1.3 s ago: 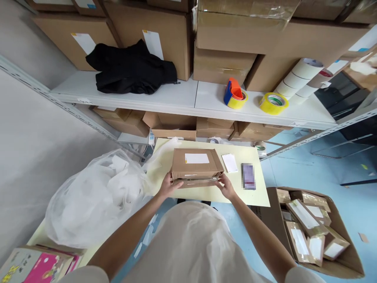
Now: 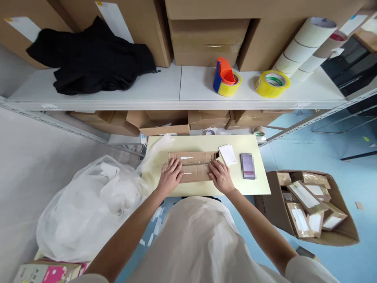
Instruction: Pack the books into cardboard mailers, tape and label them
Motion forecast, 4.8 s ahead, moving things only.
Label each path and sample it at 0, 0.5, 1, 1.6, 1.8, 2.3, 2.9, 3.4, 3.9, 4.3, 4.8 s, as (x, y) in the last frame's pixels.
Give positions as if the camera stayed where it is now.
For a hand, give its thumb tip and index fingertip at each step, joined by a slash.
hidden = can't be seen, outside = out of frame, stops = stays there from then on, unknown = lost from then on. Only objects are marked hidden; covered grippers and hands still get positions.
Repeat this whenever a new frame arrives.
white shipping label: (227, 155) (227, 155) (228, 151) (230, 152) (231, 151) (234, 150) (232, 146) (232, 139) (228, 148) (222, 148) (223, 140)
left hand: (181, 173)/(184, 164) (202, 170)/(202, 160) (230, 158)/(229, 157) (230, 155)/(228, 158) (231, 153)/(229, 154) (230, 145)/(222, 144) (233, 139)/(232, 139) (236, 136)/(238, 128) (234, 144)/(231, 147) (230, 142)/(228, 144) (233, 132)/(231, 134)
right hand: (210, 173)/(208, 165) (233, 162)/(229, 155) (232, 164)/(227, 163) (233, 157)/(232, 158) (238, 153)/(234, 154) (243, 153)/(240, 157) (239, 156)/(239, 145) (238, 147)/(234, 151) (234, 148)/(231, 153) (229, 153)/(228, 148) (234, 160)/(231, 148)

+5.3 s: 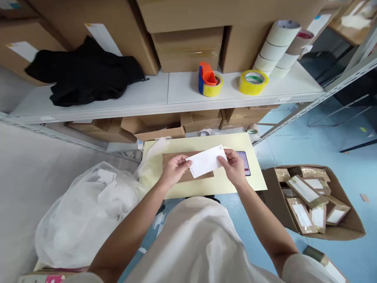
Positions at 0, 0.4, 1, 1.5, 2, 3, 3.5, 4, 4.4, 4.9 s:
white shipping label: (206, 161) (185, 168) (175, 186) (175, 186) (171, 179) (155, 176) (167, 183) (197, 165) (204, 180) (185, 173)
label backing paper: hidden hidden hidden hidden hidden hidden hidden (152, 145) (146, 122) hidden
left hand: (195, 160)/(193, 158) (170, 184)/(173, 180) (156, 201)/(161, 201) (156, 201)/(161, 201) (159, 200)/(165, 200) (164, 195)/(167, 200) (160, 192)/(161, 197) (138, 144)/(137, 147) (143, 122)/(147, 122) (182, 186)/(181, 172)
right hand: (218, 158)/(220, 151) (177, 191)/(167, 182) (177, 205)/(157, 204) (176, 207)/(159, 202) (167, 206)/(163, 198) (167, 198)/(163, 196) (168, 192)/(171, 194) (208, 173)/(212, 179) (212, 181)/(213, 186) (193, 174)/(194, 177)

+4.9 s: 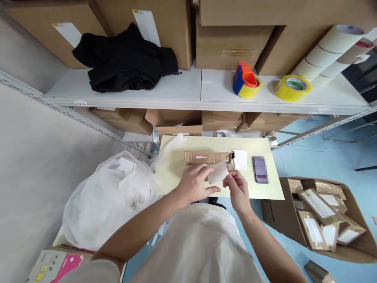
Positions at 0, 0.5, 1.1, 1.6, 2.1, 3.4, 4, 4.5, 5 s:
brown cardboard mailer: (206, 161) (206, 161) (206, 161) (206, 161) (206, 161) (209, 165) (208, 170) (207, 169) (206, 167)
white shipping label: (218, 173) (224, 175) (221, 190) (211, 166) (209, 163) (209, 164) (210, 167) (205, 168) (207, 166)
left hand: (215, 186)/(214, 172) (209, 176)/(207, 179) (204, 189)/(201, 187) (196, 167)/(194, 169) (196, 166)/(191, 160) (207, 166)/(202, 153) (197, 170)/(199, 158) (201, 175)/(201, 161) (193, 165)/(190, 158)
right hand: (228, 175)/(226, 178) (243, 176)/(242, 168) (234, 185)/(235, 188) (222, 163)/(223, 167) (221, 162)/(220, 163) (210, 169)/(215, 157) (222, 168)/(226, 158) (208, 173)/(212, 160) (228, 165)/(231, 160)

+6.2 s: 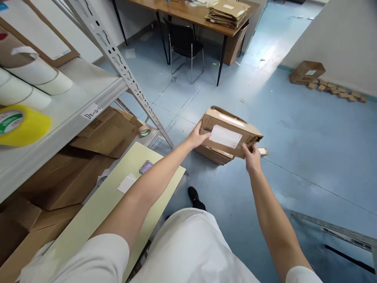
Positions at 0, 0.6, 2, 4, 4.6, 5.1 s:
brown cardboard mailer: (230, 134) (183, 202) stops
white shipping label: (226, 137) (185, 202) stops
right hand: (241, 146)/(244, 141) (195, 170)/(203, 155) outside unknown

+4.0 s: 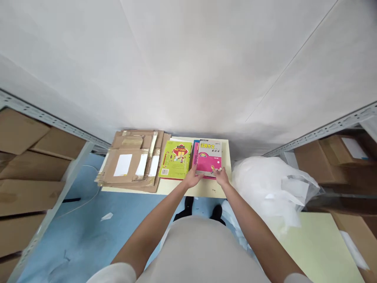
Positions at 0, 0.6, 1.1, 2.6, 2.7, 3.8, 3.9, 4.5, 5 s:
pink and grey book: (209, 158) (208, 168) (211, 178) outside outside outside outside outside outside
left hand: (205, 176)/(201, 168) (201, 182)/(196, 173) (200, 190)/(199, 186) outside outside outside outside outside outside

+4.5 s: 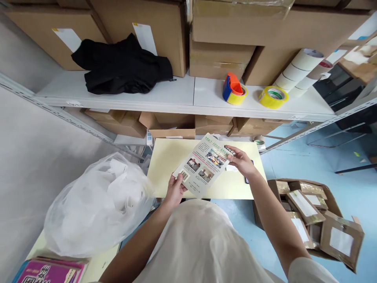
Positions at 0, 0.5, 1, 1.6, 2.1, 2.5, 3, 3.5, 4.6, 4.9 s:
pink and grey book: (203, 165) (210, 169) (213, 169) (212, 174) (207, 169) (205, 170) (201, 166) (166, 151) (161, 146) (161, 146)
left hand: (182, 174)/(182, 172) (187, 182)/(189, 179) (191, 185)/(192, 180) (187, 178)/(191, 178) (195, 175)/(194, 171) (192, 172)/(193, 170) (192, 176)/(188, 165) (160, 163)/(160, 154) (168, 157)/(170, 154) (192, 146)/(194, 142)
right hand: (228, 156)/(226, 147) (230, 151)/(231, 147) (233, 153)/(233, 148) (231, 154)/(227, 147) (208, 148)/(205, 145) (221, 166)/(216, 159) (211, 172)/(208, 170) (174, 155)/(174, 155) (187, 171)/(189, 169) (215, 152)/(216, 151)

